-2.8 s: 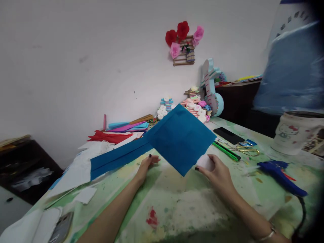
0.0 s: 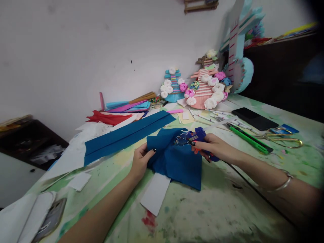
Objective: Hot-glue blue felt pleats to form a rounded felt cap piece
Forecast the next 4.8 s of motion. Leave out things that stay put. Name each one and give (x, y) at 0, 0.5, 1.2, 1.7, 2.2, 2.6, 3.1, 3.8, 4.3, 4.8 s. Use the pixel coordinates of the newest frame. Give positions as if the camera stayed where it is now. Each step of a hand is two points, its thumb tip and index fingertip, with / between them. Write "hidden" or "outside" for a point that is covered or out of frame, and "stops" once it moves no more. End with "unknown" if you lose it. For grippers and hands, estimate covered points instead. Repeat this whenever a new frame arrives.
blue hot glue gun: (195, 138) (196, 140) (202, 134) (204, 133) (205, 133) (206, 133) (210, 128) (215, 130) (216, 131) (215, 133)
left hand: (156, 149)/(158, 143) (158, 151)/(158, 146) (165, 163)/(168, 161) (174, 159)/(177, 144) (185, 171)/(183, 141) (190, 177)/(188, 144) (187, 178)/(193, 151) (177, 169)/(184, 164) (181, 177)/(187, 168) (181, 171)/(185, 167)
right hand: (191, 144)/(194, 153) (192, 146)/(198, 154) (198, 138)/(205, 145) (200, 137)/(203, 143) (199, 137)/(201, 143) (200, 136)/(202, 142) (205, 132)/(206, 138) (207, 137)/(210, 141) (209, 137)/(212, 143) (208, 142)/(211, 144)

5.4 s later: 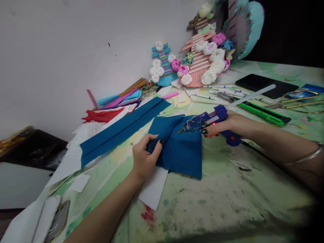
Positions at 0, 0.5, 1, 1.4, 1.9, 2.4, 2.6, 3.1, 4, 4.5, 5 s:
blue hot glue gun: (210, 119) (203, 127) (205, 123) (203, 128) (205, 121) (210, 117) (211, 117) (207, 124) (206, 124) (209, 121) (211, 120)
left hand: (160, 142)/(161, 141) (167, 146)/(166, 147) (167, 145)/(166, 147) (166, 144)/(166, 145) (169, 148)/(169, 148) (173, 152)/(179, 152) (173, 153)/(178, 153) (170, 149)/(170, 149) (171, 150)/(172, 150) (172, 152)/(174, 152) (178, 161)/(180, 144)
right hand: (203, 132)/(203, 130) (196, 138)/(195, 134) (196, 133)/(206, 134) (195, 140)/(197, 138) (198, 132)/(205, 134) (202, 129)/(210, 129) (202, 129)/(209, 129) (201, 137)/(201, 135) (201, 137)/(207, 136) (204, 136)/(208, 134) (206, 133)/(208, 131)

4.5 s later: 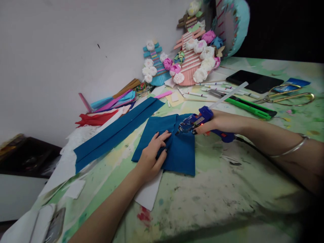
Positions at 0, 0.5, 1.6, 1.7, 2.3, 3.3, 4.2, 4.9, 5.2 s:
blue hot glue gun: (199, 119) (201, 117) (197, 117) (198, 117) (197, 115) (202, 109) (219, 90) (267, 55) (254, 63)
left hand: (165, 151)/(167, 152) (171, 160)/(172, 144) (178, 154)/(172, 126) (177, 154)/(172, 126) (177, 155)/(173, 127) (182, 145)/(176, 124) (183, 149)/(175, 127) (180, 149)/(171, 123) (186, 157)/(175, 128)
right hand: (195, 133)/(199, 132) (197, 131)/(198, 129) (190, 127)/(196, 128) (190, 127)/(196, 127) (190, 125)/(197, 126) (194, 118)/(196, 117) (206, 98)/(209, 97) (246, 69)/(250, 72) (232, 77)/(239, 76)

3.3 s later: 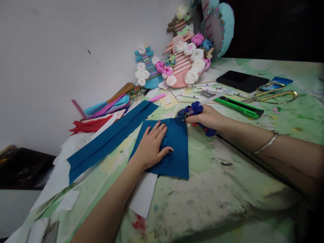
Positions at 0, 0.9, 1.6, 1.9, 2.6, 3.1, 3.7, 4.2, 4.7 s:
blue felt square with white tab: (164, 147) (162, 148) (162, 148) (161, 148) (152, 143) (154, 144) (150, 146) (153, 146) (157, 144)
blue hot glue gun: (193, 111) (207, 92) (246, 59) (234, 67) (217, 83) (194, 112) (177, 150) (180, 162) (181, 154)
left hand: (175, 148)/(169, 127) (176, 153)/(168, 130) (173, 152)/(164, 127) (180, 161)/(168, 131) (180, 147)/(168, 130) (148, 162)/(149, 146) (139, 155)/(142, 146) (140, 153)/(143, 143) (134, 161)/(131, 154)
right hand: (185, 121)/(188, 119) (195, 101)/(198, 100) (229, 73)/(233, 75) (216, 80)/(223, 80) (201, 92)/(206, 91) (183, 126)/(184, 123) (181, 156)/(177, 154) (183, 166)/(182, 165) (185, 160)/(182, 158)

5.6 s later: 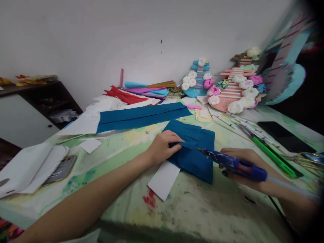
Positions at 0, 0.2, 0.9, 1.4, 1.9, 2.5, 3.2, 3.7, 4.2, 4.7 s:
blue hot glue gun: (233, 164) (221, 164) (217, 165) (217, 165) (210, 168) (210, 161) (223, 169) (222, 160) (221, 168) (231, 163)
left hand: (182, 145)/(187, 144) (182, 142)/(186, 142) (180, 141)/(184, 142) (180, 141)/(184, 141) (181, 142)/(185, 142) (181, 142)/(185, 142) (180, 144)/(185, 144) (180, 144)/(184, 144) (180, 145)/(185, 145) (182, 152)/(190, 154)
right hand: (222, 172)/(229, 174) (218, 171)/(221, 172) (216, 173)/(221, 175) (212, 172)/(218, 173) (208, 175)/(215, 178) (206, 166)/(212, 169) (217, 180)/(225, 179) (216, 168)/(220, 169) (217, 176)/(223, 179) unknown

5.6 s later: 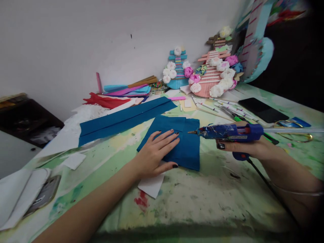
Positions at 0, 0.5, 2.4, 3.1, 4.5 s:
blue hot glue gun: (230, 133) (236, 131) (226, 120) hidden (211, 133)
left hand: (176, 165)/(182, 143) (176, 171)/(183, 142) (125, 133)/(125, 136) (142, 150)/(148, 144) (137, 142)/(148, 140)
right hand: (218, 147)/(220, 144) (222, 146)/(223, 145) (214, 132)/(213, 128) unknown

